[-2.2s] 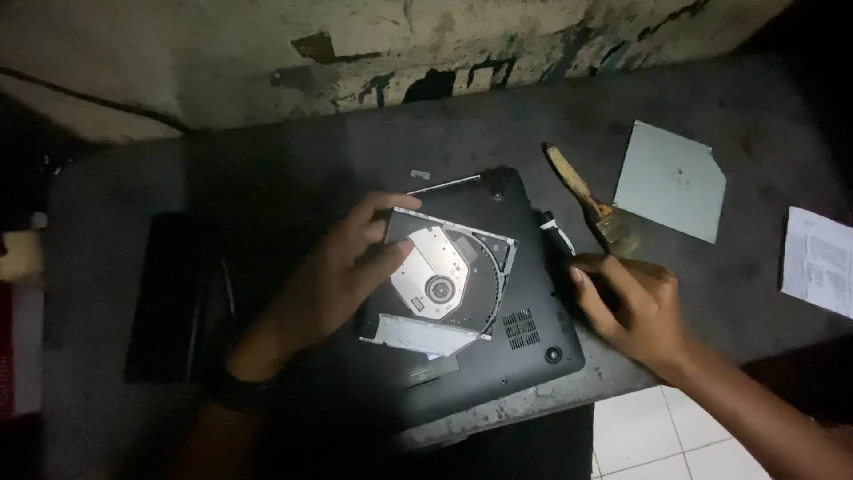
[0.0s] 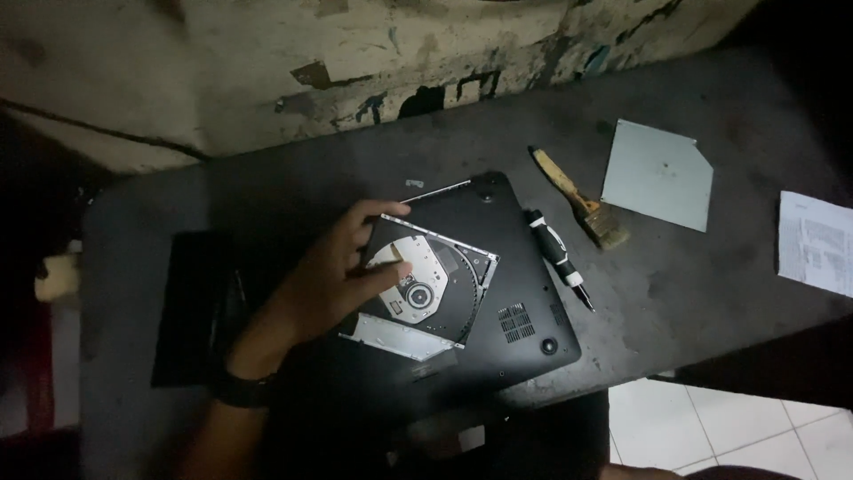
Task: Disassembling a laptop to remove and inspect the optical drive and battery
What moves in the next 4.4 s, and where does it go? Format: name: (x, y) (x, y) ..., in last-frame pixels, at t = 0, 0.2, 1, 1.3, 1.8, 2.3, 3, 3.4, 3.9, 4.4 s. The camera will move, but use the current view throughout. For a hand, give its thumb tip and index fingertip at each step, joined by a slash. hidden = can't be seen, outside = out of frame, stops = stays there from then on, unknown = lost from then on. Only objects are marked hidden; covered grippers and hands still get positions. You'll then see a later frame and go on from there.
slim optical drive with exposed spindle: (420, 289) (419, 291) (414, 273) (342, 193) (188, 152) (102, 152) (141, 147) (331, 209) (370, 220) (365, 191)
gray metal drive cover plate: (658, 173) (658, 173) (658, 173) (658, 173) (658, 173) (658, 173) (658, 173) (649, 173) (681, 164) (541, 188)
left hand: (406, 270)/(408, 220) (410, 278)/(404, 219) (394, 275)/(397, 217) (316, 206)/(303, 159) (144, 182)/(80, 161) (102, 182)/outside (110, 174)/outside (305, 194)/(250, 164) (315, 196)/(328, 195) (325, 200)/(322, 176)

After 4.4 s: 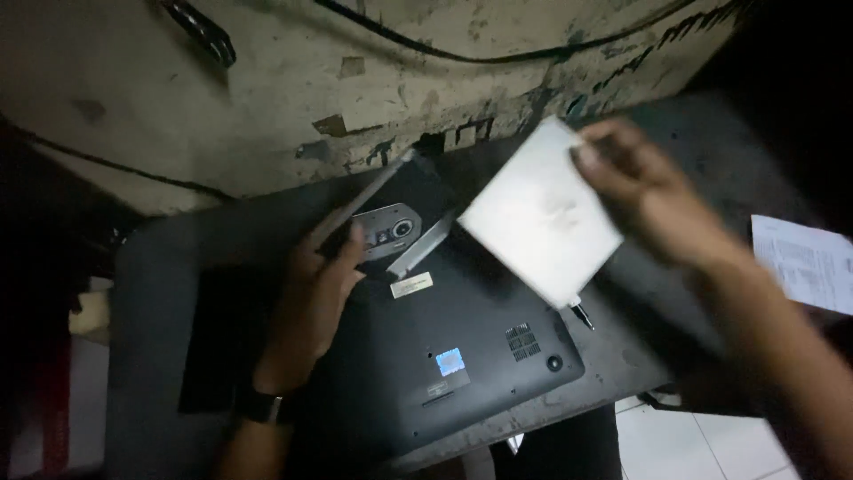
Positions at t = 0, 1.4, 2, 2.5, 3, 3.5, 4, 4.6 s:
slim optical drive with exposed spindle: (388, 221) (362, 194) (368, 219) (382, 176) (386, 180) (393, 177) (393, 181) (410, 214)
gray metal drive cover plate: (541, 213) (498, 164) (465, 196) (417, 227) (412, 229) (415, 227) (415, 229) (425, 227)
left hand: (357, 228)/(347, 210) (358, 191)/(329, 160) (365, 215)/(339, 184) (398, 219)/(392, 211) (393, 215)/(406, 234) (389, 219)/(404, 232) (385, 218)/(401, 228) (380, 242)/(391, 226)
right hand: (578, 155)/(577, 150) (525, 142)/(505, 136) (500, 167)/(501, 150) (459, 219)/(456, 185) (463, 219)/(464, 189) (462, 214)/(464, 184) (460, 217)/(463, 188) (473, 211)/(465, 205)

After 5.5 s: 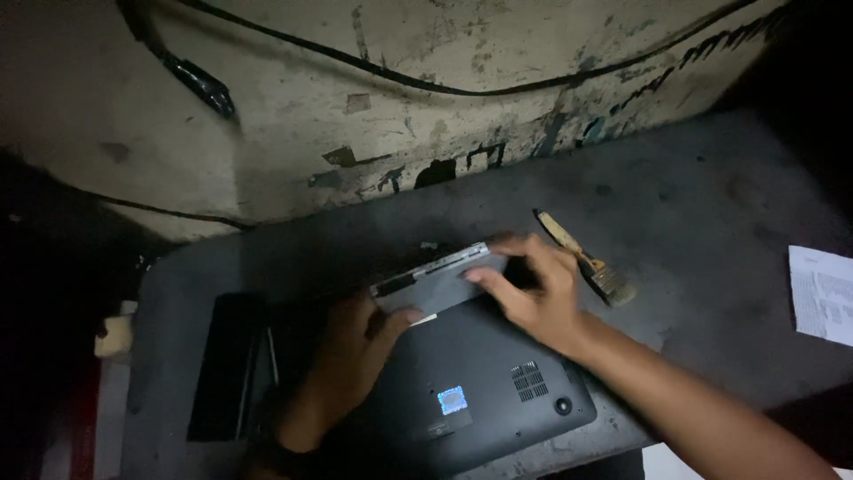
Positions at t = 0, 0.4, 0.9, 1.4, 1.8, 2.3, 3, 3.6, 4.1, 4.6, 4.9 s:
left hand: (419, 311)/(412, 291) (410, 306)/(411, 295) (414, 313)/(431, 283) (412, 311)/(413, 282) (397, 304)/(405, 270) (413, 322)/(411, 265) (382, 300)/(417, 275) (404, 307)/(426, 279) (405, 310)/(425, 280) (401, 313)/(426, 280) (407, 310)/(406, 292)
right hand: (469, 277)/(486, 254) (472, 285)/(483, 262) (474, 289)/(505, 274) (474, 275)/(495, 265) (466, 270)/(490, 257) (462, 275)/(487, 259) (465, 274)/(484, 260) (464, 274)/(485, 261) (467, 275)/(489, 263) (467, 272)/(491, 254) (466, 277)/(466, 266)

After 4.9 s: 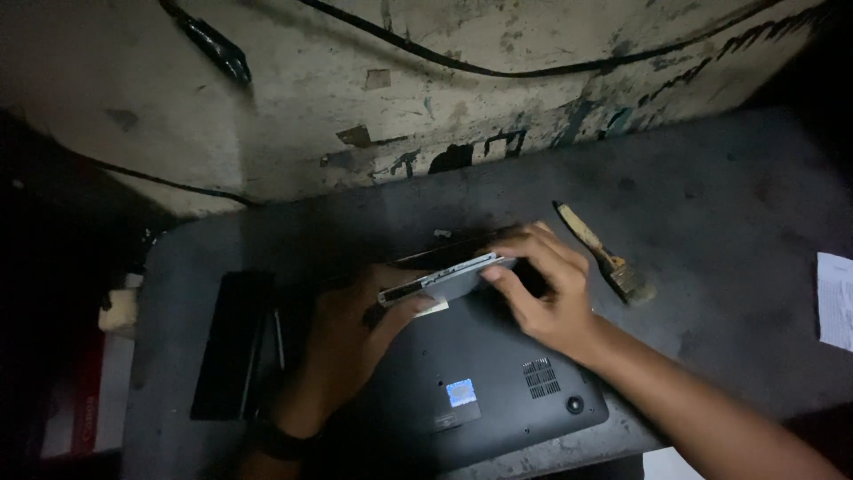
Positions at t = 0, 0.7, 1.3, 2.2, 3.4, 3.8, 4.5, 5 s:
slim optical drive with exposed spindle: (440, 279) (440, 260) (445, 264) (447, 288) (443, 298) (445, 291) (448, 290) (472, 276)
gray metal drive cover plate: (448, 287) (444, 277) (449, 280) (457, 281) (458, 282) (455, 286) (451, 287) (469, 295)
left hand: (421, 299)/(419, 280) (425, 293)/(421, 267) (426, 303)/(416, 270) (432, 298)/(429, 244) (395, 266)/(418, 234) (410, 263)/(425, 236) (422, 267)/(435, 243) (430, 306)/(438, 293)
right hand: (486, 267)/(485, 256) (477, 264)/(517, 234) (470, 278)/(509, 243) (481, 245)/(496, 224) (486, 238)/(501, 228) (481, 244)/(498, 230) (460, 252)/(486, 225) (512, 283)/(506, 263)

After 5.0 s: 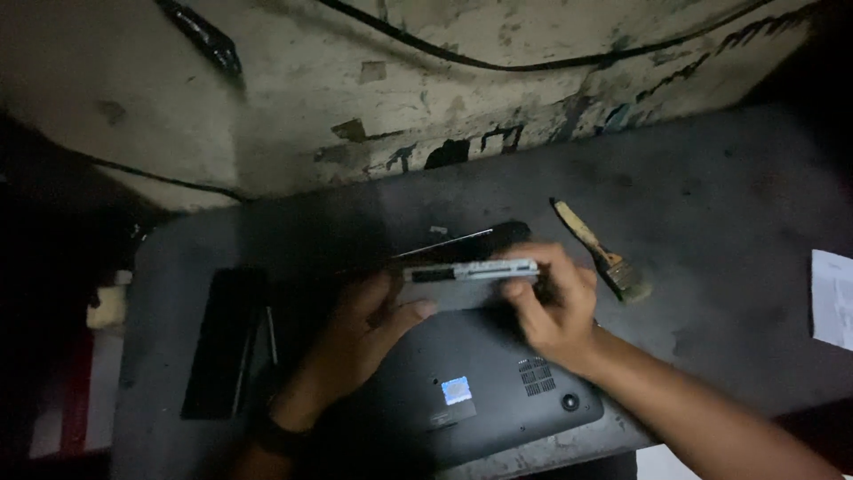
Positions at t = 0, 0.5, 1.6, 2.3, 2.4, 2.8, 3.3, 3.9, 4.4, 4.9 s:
slim optical drive with exposed spindle: (469, 275) (462, 280) (458, 265) (459, 264) (457, 264) (459, 275) (429, 244) (403, 195) (392, 191) (400, 197)
gray metal drive cover plate: (467, 293) (467, 289) (462, 286) (464, 281) (462, 281) (463, 285) (432, 245) (422, 254) stops
left hand: (427, 305)/(435, 291) (432, 300)/(437, 289) (417, 295)/(434, 283) (419, 288)/(434, 256) (415, 288)/(437, 266) (433, 295)/(435, 252) (394, 229)/(414, 230) (401, 235)/(397, 235) (383, 257)/(375, 225) (380, 246)/(381, 213)
right hand: (510, 282)/(505, 262) (498, 282)/(514, 263) (503, 260)/(524, 260) (507, 237)/(519, 239) (505, 238)/(515, 238) (488, 225)/(505, 222) (472, 241)/(500, 211) (463, 241)/(491, 205) (436, 306)/(465, 199) (435, 316)/(438, 224)

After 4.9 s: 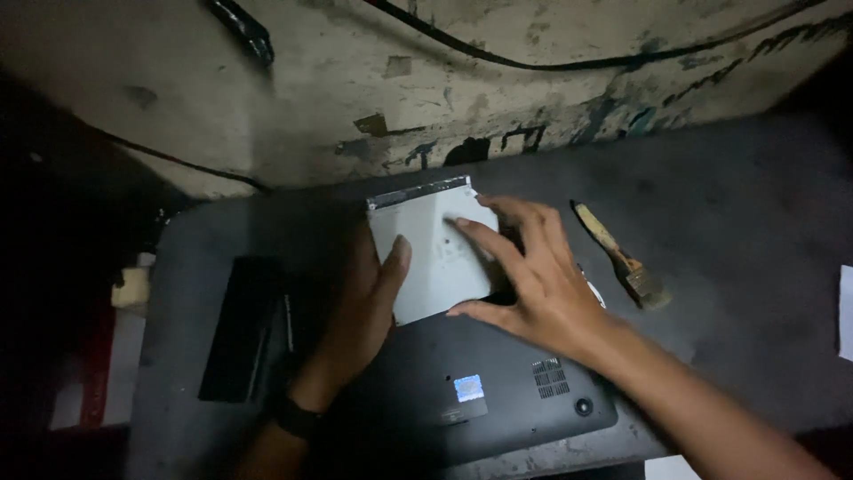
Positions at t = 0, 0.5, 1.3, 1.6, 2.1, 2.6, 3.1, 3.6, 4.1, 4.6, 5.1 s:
slim optical drive with exposed spindle: (421, 193) (431, 249) (430, 245) (432, 247) (431, 249) (456, 251) (473, 267) (470, 296) (475, 307) (467, 304) (451, 242)
gray metal drive cover plate: (435, 253) (434, 250) (433, 248) (435, 247) (434, 249) (458, 260) (476, 277) (474, 301) (476, 313) (470, 309) (462, 250)
left hand: (400, 242)/(401, 209) (402, 246)/(406, 208) (395, 243)/(397, 209) (397, 247)/(402, 210) (396, 246)/(399, 210) (410, 296)/(416, 273) (428, 282)/(437, 269) (454, 318)/(463, 279) (453, 316)/(472, 289) (448, 319)/(463, 286) (429, 273)/(416, 256)
right hand: (451, 314)/(459, 222) (451, 315)/(464, 216) (449, 310)/(461, 215) (451, 310)/(462, 214) (452, 314)/(462, 214) (517, 245)/(510, 251) (522, 273)/(512, 250) (514, 289)/(507, 278) (501, 312)/(499, 287) (485, 302)/(487, 282) (525, 232)/(529, 248)

